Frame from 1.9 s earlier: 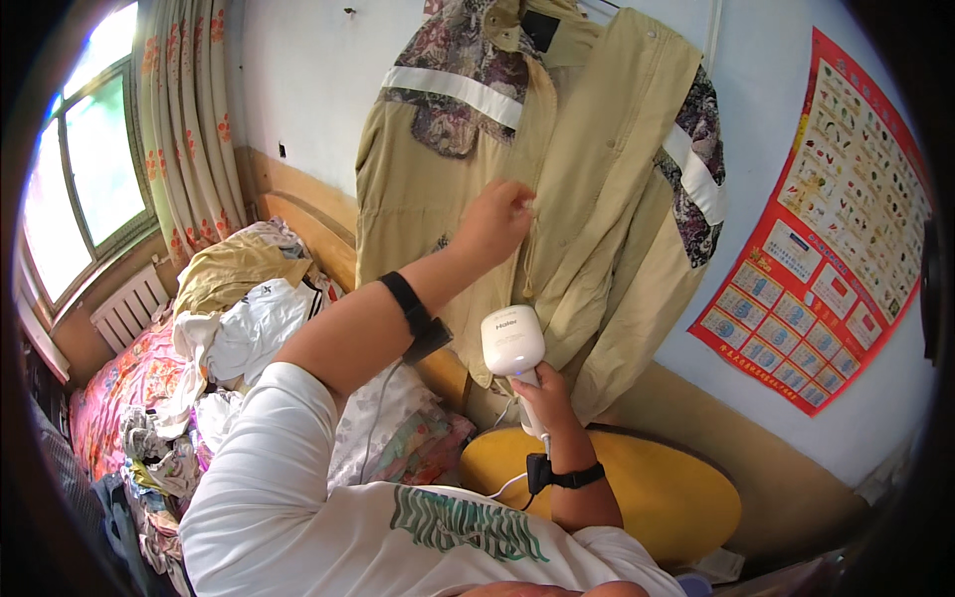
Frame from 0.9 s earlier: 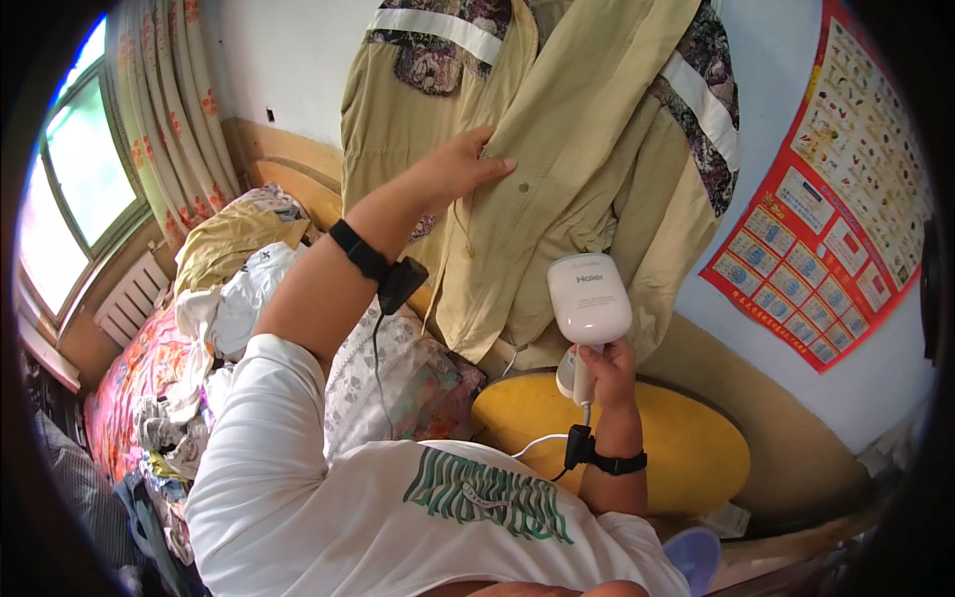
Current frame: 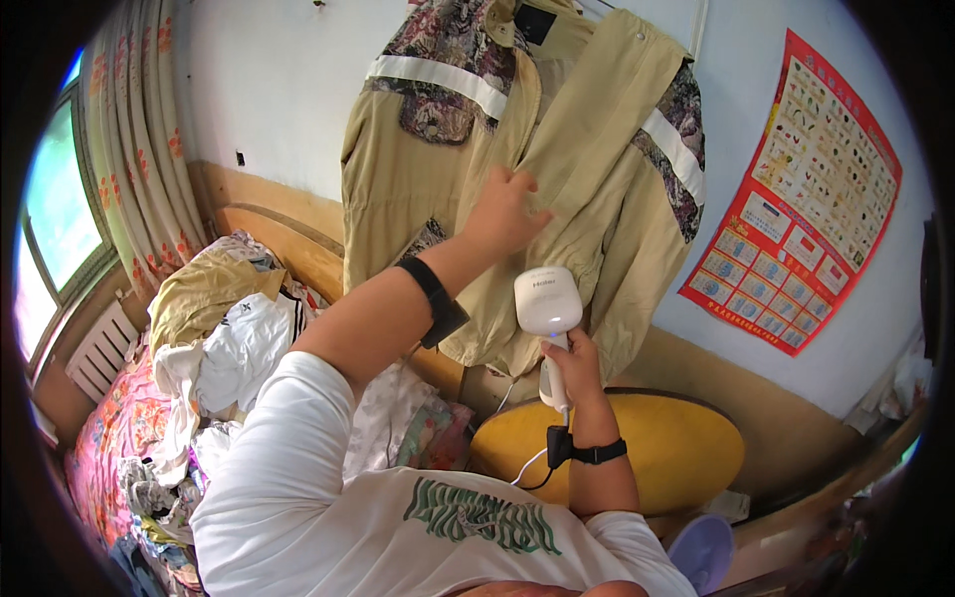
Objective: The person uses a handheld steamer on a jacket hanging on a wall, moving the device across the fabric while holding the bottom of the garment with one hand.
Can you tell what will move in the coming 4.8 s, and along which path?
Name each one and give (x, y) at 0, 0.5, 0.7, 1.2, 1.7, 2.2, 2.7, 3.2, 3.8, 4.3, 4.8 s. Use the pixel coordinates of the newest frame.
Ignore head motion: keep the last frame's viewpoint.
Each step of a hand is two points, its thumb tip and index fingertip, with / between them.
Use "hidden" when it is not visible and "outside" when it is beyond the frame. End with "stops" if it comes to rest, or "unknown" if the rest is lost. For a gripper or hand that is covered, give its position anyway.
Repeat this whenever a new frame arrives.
white handheld garment steamer: (549, 319) (566, 348) (573, 342) (592, 321) (610, 265) (615, 303) (612, 320) (563, 264) (572, 246) (539, 235) (557, 255)
khaki jacket with patterned shoulders: (522, 179) (527, 177) (531, 169) (545, 185) (507, 162) (520, 184) (518, 188) (509, 185) (507, 198) stops
left hand: (555, 215)/(533, 187) (569, 172)/(559, 147) (596, 141)/(587, 114) (627, 48)/(625, 39) outside (505, 105)/(484, 83) (468, 198)/(470, 208) (439, 184)/(439, 200) (434, 169)/(435, 180) (446, 165)/(448, 175) (443, 163)/(446, 170)
right hand: (544, 350)/(547, 334) (561, 371)/(563, 356) (568, 367)/(569, 350) (588, 339)/(591, 321) (607, 286)/(611, 273) (603, 325)/(610, 308) (590, 347)/(601, 323) (547, 291)/(559, 262) (556, 264)/(565, 261) (519, 246)/(532, 247) (541, 263)/(551, 268)

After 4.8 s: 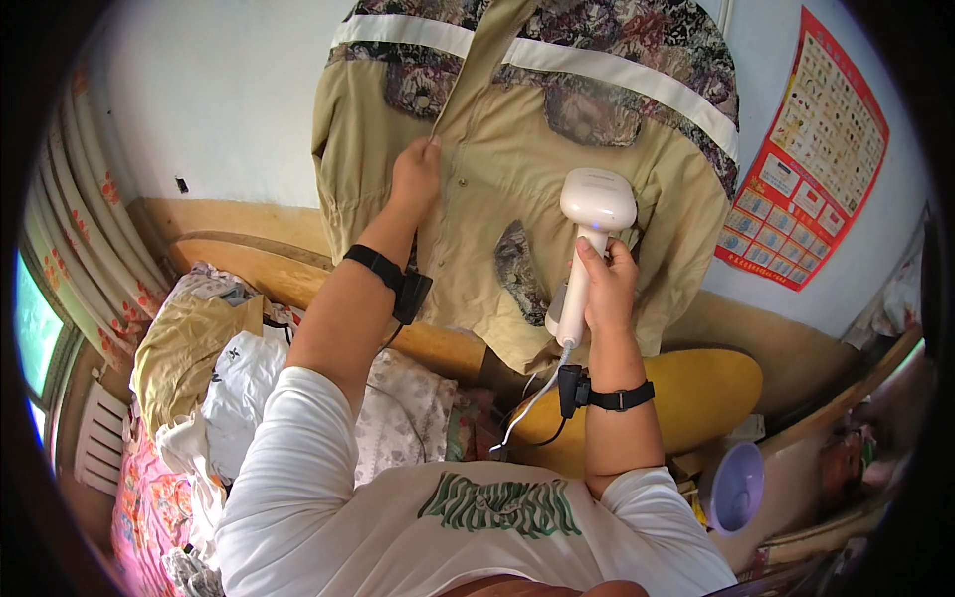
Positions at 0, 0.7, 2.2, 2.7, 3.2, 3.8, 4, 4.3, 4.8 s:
white handheld garment steamer: (594, 228) (564, 198) (600, 223) (575, 229) (583, 224) (558, 216) (574, 221) (596, 227) (566, 214)
right hand: (581, 240)/(587, 241) (553, 217)/(562, 217) (589, 243)/(597, 226) (564, 252)/(571, 247) (563, 250)/(576, 228) (551, 236)/(568, 219) (561, 239)/(577, 228) (576, 246)/(586, 234) (548, 232)/(557, 219)

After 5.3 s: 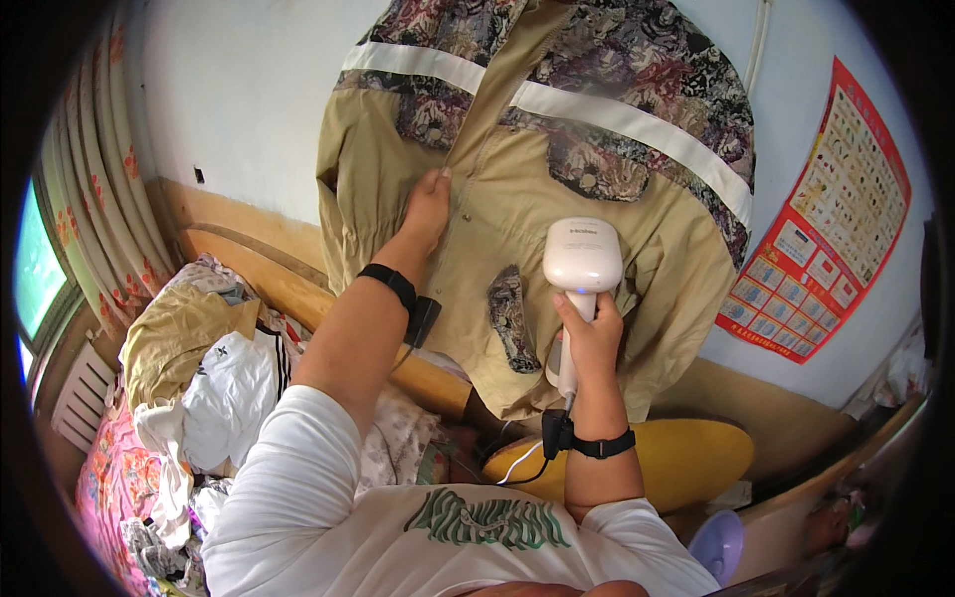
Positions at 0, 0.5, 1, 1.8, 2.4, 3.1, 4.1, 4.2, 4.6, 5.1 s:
white handheld garment steamer: (580, 281) (596, 302) (526, 236) (553, 202) (525, 232) (533, 255) (518, 255) (540, 264) (582, 286) (567, 268)
right hand: (562, 298)/(575, 289) (571, 313)/(586, 302) (506, 263)/(525, 259) (533, 217)/(544, 218) (517, 242)/(524, 238) (520, 266)/(527, 275) (509, 269)/(518, 275) (527, 279)/(536, 283) (569, 298)/(574, 301) (555, 281)/(559, 286)

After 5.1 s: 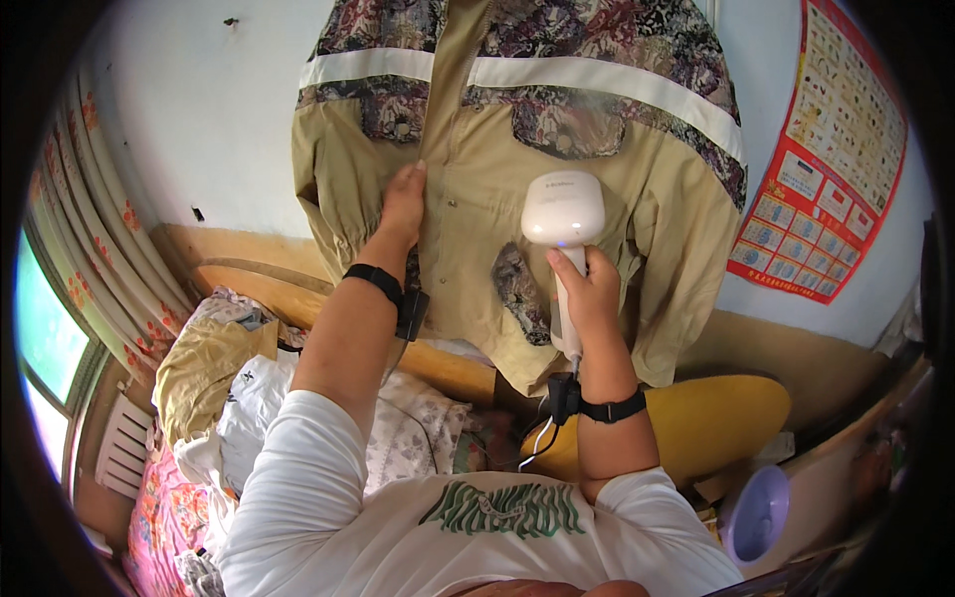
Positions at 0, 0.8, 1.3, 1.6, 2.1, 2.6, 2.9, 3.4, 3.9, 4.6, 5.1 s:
white handheld garment steamer: (564, 239) (606, 185) (618, 205) (622, 205) (618, 211) (609, 218) (603, 220) (589, 232) (596, 220) (586, 252) (553, 243)
left hand: (421, 162)/(428, 164) (424, 160)/(433, 165) (425, 159)/(429, 161) (425, 159)/(431, 163) (419, 159)/(426, 162) (411, 158)/(416, 156) (424, 152)/(420, 153) (441, 145)/(441, 161) (442, 137)/(442, 152) (439, 160)/(433, 173) (428, 176)/(427, 183)
right hand: (553, 254)/(560, 258) (596, 206)/(596, 204) (610, 215)/(609, 217) (614, 217)/(611, 217) (610, 224)/(612, 226) (601, 235)/(608, 235) (594, 239)/(603, 242) (590, 258)/(596, 250) (587, 237)/(593, 239) (579, 272)/(590, 270) (547, 261)/(558, 262)

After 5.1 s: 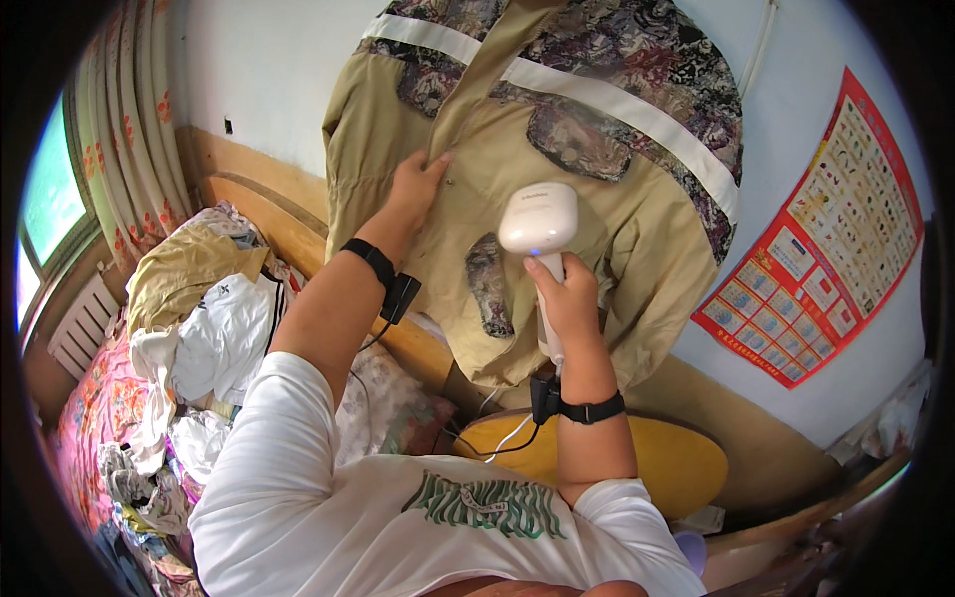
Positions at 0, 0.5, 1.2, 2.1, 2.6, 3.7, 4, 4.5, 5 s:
white handheld garment steamer: (540, 245) (565, 259) (517, 293) (488, 277) (475, 281) (480, 276) (463, 254) (440, 233) (479, 202)
khaki jacket with patterned shoulders: (525, 176) (524, 175) (519, 188) (524, 191) (518, 196) (515, 191) (510, 189) (505, 183) (500, 175)
left hand: (447, 154)/(445, 161) (441, 151)/(438, 160) (438, 214)/(433, 222) (416, 254)/(412, 253) (390, 251)/(392, 256) (392, 274)/(392, 280) (387, 272)/(388, 281) (387, 282)/(386, 293) (395, 295)/(396, 302)
right hand: (529, 258)/(540, 264) (557, 273)/(566, 279) (508, 312)/(523, 314) (476, 292)/(493, 293) (467, 294)/(482, 297) (470, 286)/(476, 294) (453, 278)/(465, 270) (439, 260)/(466, 262) (475, 223)/(492, 230)

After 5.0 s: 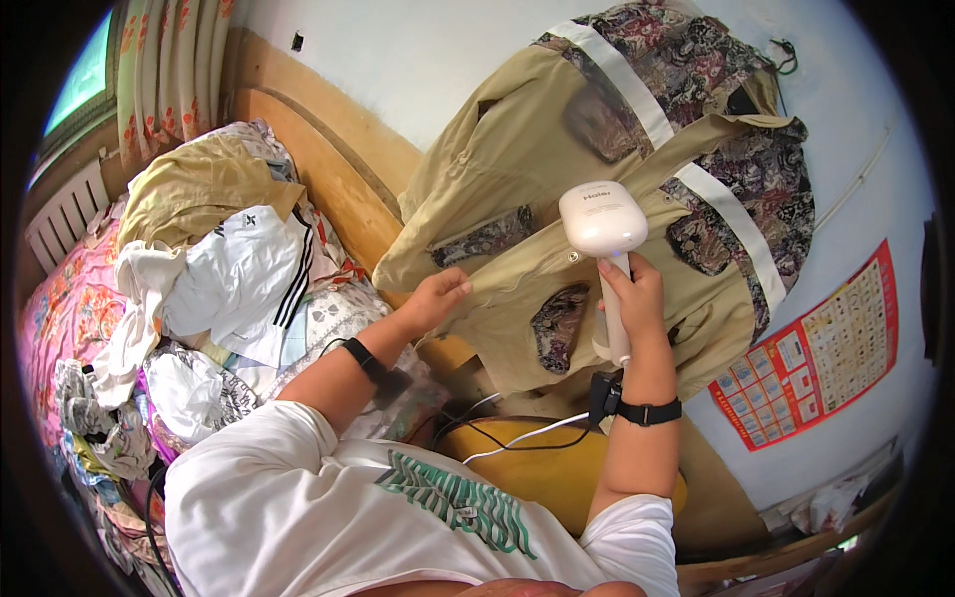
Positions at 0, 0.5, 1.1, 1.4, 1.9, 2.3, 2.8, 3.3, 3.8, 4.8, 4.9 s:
white handheld garment steamer: (607, 243) (604, 284) (615, 278) (603, 282) (607, 272) (639, 243) (637, 232) (654, 241) (650, 242) (671, 235) (671, 238)
left hand: (469, 287)/(465, 294) (504, 299)/(511, 295) (506, 291)/(503, 294) (512, 265)/(516, 260) (522, 274)/(516, 276) (516, 272)/(511, 276) (507, 266)/(502, 269) (509, 272)/(504, 276) (510, 278)/(505, 281) (566, 265)/(573, 246) (583, 252)/(586, 242)
right hand: (603, 262)/(605, 269) (601, 303)/(607, 302) (610, 299)/(617, 294) (600, 302)/(607, 293) (613, 288)/(618, 287) (636, 258)/(638, 257) (634, 250)/(639, 254) (658, 261)/(659, 259) (656, 258)/(664, 258) (670, 253)/(676, 257) (670, 255)/(676, 260)

